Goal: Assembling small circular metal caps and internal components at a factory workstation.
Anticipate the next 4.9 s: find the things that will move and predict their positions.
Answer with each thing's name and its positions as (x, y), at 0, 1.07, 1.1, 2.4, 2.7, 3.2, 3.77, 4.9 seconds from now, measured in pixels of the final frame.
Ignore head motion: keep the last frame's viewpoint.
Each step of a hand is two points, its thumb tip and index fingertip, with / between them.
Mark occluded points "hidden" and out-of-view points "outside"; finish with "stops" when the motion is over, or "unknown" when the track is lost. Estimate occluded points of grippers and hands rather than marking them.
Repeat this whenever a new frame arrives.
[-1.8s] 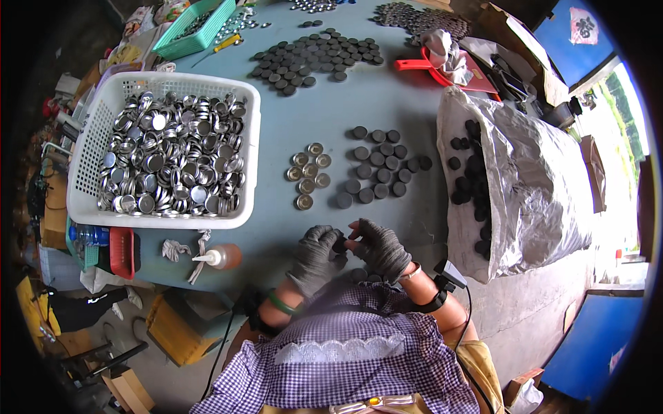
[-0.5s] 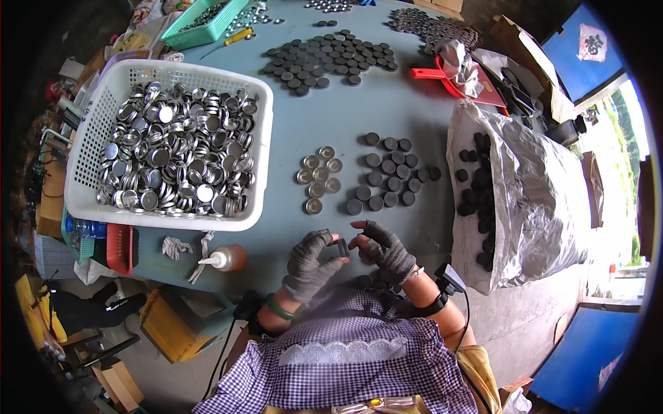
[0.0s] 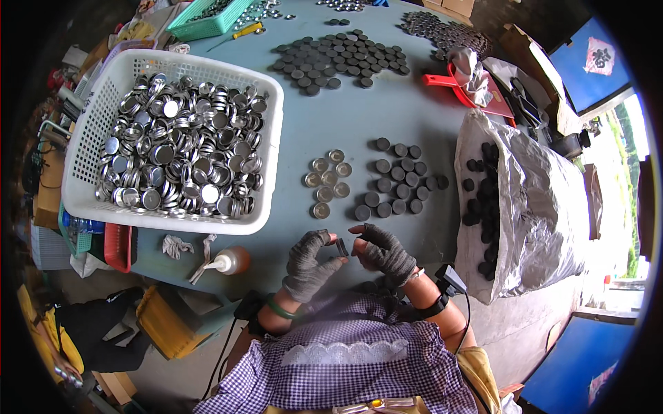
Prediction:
black disc: (342, 247) (358, 190) stops
black disc: hidden hidden hidden (353, 239) (351, 179) (366, 164) (369, 174) (369, 174)
black disc: hidden hidden hidden hidden hidden hidden (401, 260) (351, 176)
left hand: (343, 260)/(333, 238) (380, 269)/(384, 255) (382, 270)/(386, 257) (351, 251)/(344, 224) (342, 244)/(331, 219) (368, 264)/(370, 246) (396, 273)/(401, 256) (344, 243)/(338, 225)
right hand: (355, 244)/(349, 235) (366, 198)/(366, 183) (368, 201)/(369, 185) (359, 242)/(354, 228) (347, 190)/(353, 176) (361, 178)/(361, 165) (424, 229)/(428, 217) (348, 191)/(352, 176)

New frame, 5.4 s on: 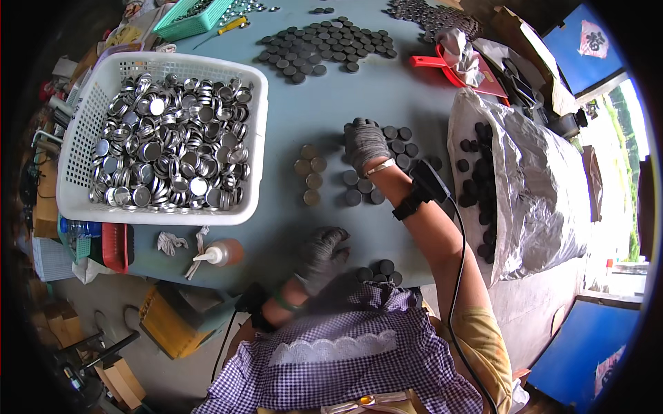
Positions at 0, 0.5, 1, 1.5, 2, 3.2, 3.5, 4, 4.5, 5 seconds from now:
black disc: hidden hidden (352, 244) (343, 237) (314, 199) (346, 201) stops
black disc: hidden hidden hidden hidden hidden (347, 259) (342, 252) (333, 243) (317, 182) (341, 185)
left hand: (342, 251)/(342, 235) (360, 281)/(367, 265) (352, 256)/(349, 238) (341, 248)/(336, 229) (318, 240)/(312, 228) (350, 269)/(346, 249) (346, 266)/(335, 240) (336, 253)/(321, 226) (318, 243)/(304, 219) (364, 270)/(370, 255)
right hand: (347, 149)/(346, 135) (377, 212)/(381, 193) (373, 230)/(369, 210) (357, 233)/(350, 222) (316, 207)/(315, 186) (353, 251)/(349, 249) (353, 244)/(345, 240) (348, 239)/(342, 227) (320, 190)/(320, 174) (344, 193)/(342, 178)

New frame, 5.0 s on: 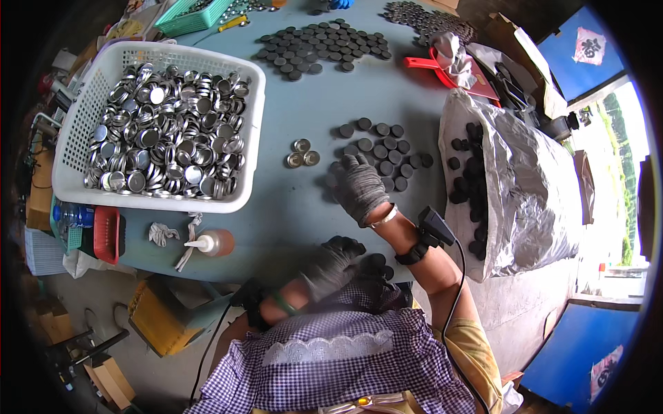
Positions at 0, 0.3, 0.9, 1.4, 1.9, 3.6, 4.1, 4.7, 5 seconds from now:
left hand: (356, 265)/(361, 249) (378, 271)/(381, 259) (338, 245)/(340, 235) (342, 247)/(343, 227) (335, 241)/(329, 220) (341, 247)/(335, 236) (317, 253)/(298, 237) (326, 240)/(312, 224) (318, 234)/(306, 218)
right hand: (336, 188)/(334, 173) (372, 208)/(375, 189) (374, 222)/(376, 211) (364, 226)/(362, 204) (350, 227)/(345, 212) (346, 226)/(342, 215) (318, 228)/(314, 223) (339, 218)/(329, 217) (326, 218)/(321, 209)

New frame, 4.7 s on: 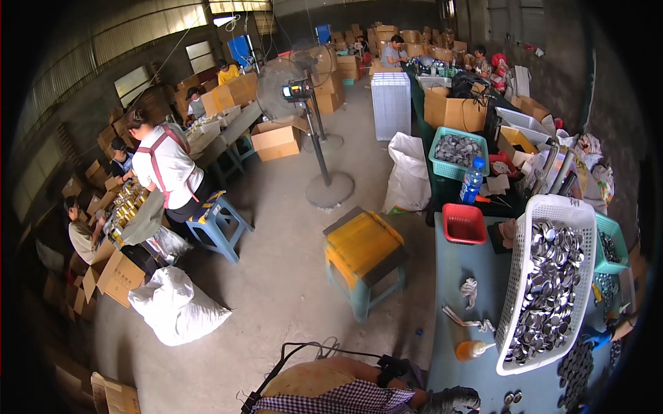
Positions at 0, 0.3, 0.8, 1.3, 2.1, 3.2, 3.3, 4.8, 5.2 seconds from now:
left hand: outside outside/(475, 409) outside outside/(470, 413) outside/(461, 411) outside outside outside outside
right hand: outside outside outside (506, 412)/(511, 410) (512, 404)/(513, 401) outside outside outside outside

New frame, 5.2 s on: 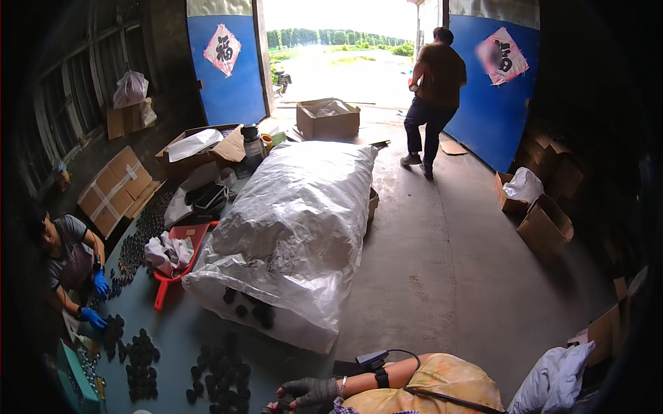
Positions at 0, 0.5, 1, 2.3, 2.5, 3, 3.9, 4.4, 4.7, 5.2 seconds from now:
left hand: (267, 405)/(270, 403) outside outside outside outside outside outside outside (264, 408)/outside (264, 401)/(218, 399)
right hand: (291, 402)/(279, 395) (284, 404)/(279, 404) outside/(273, 413) outside outside outside/(215, 412) outside (266, 379)/(252, 366) (275, 372)/(246, 345) (261, 373)/(228, 347)

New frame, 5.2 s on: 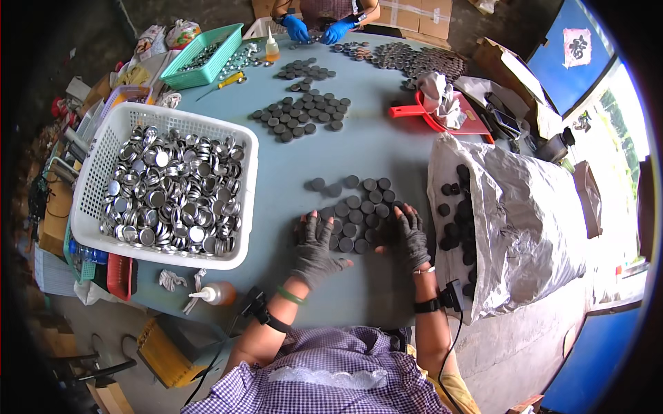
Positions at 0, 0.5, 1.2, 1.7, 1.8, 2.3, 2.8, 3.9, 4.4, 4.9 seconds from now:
batch of black discs: (357, 213) (347, 172) (340, 106) (331, 107) stops
handful of metal caps: hidden hidden hidden hidden hidden (174, 206) (186, 208) (207, 197) (235, 206) (300, 226)
left hand: (348, 262)/(332, 216) (348, 203)/(321, 169) (336, 129)/(311, 112) (355, 190)/(337, 171) (360, 218)/(345, 197) (324, 289)/(319, 271) (326, 288)/(322, 272) (318, 285)/(316, 275) (301, 286)/(295, 275) (305, 290)/(300, 278)
right hand: (380, 249)/(399, 208) (358, 201)/(376, 164) (342, 132)/(358, 103) (340, 159)/(348, 141) (322, 159)/(326, 142) (173, 223)/(158, 189) (186, 216)/(170, 199) (209, 211)/(204, 194) (234, 212)/(228, 197) (296, 189)/(295, 180)

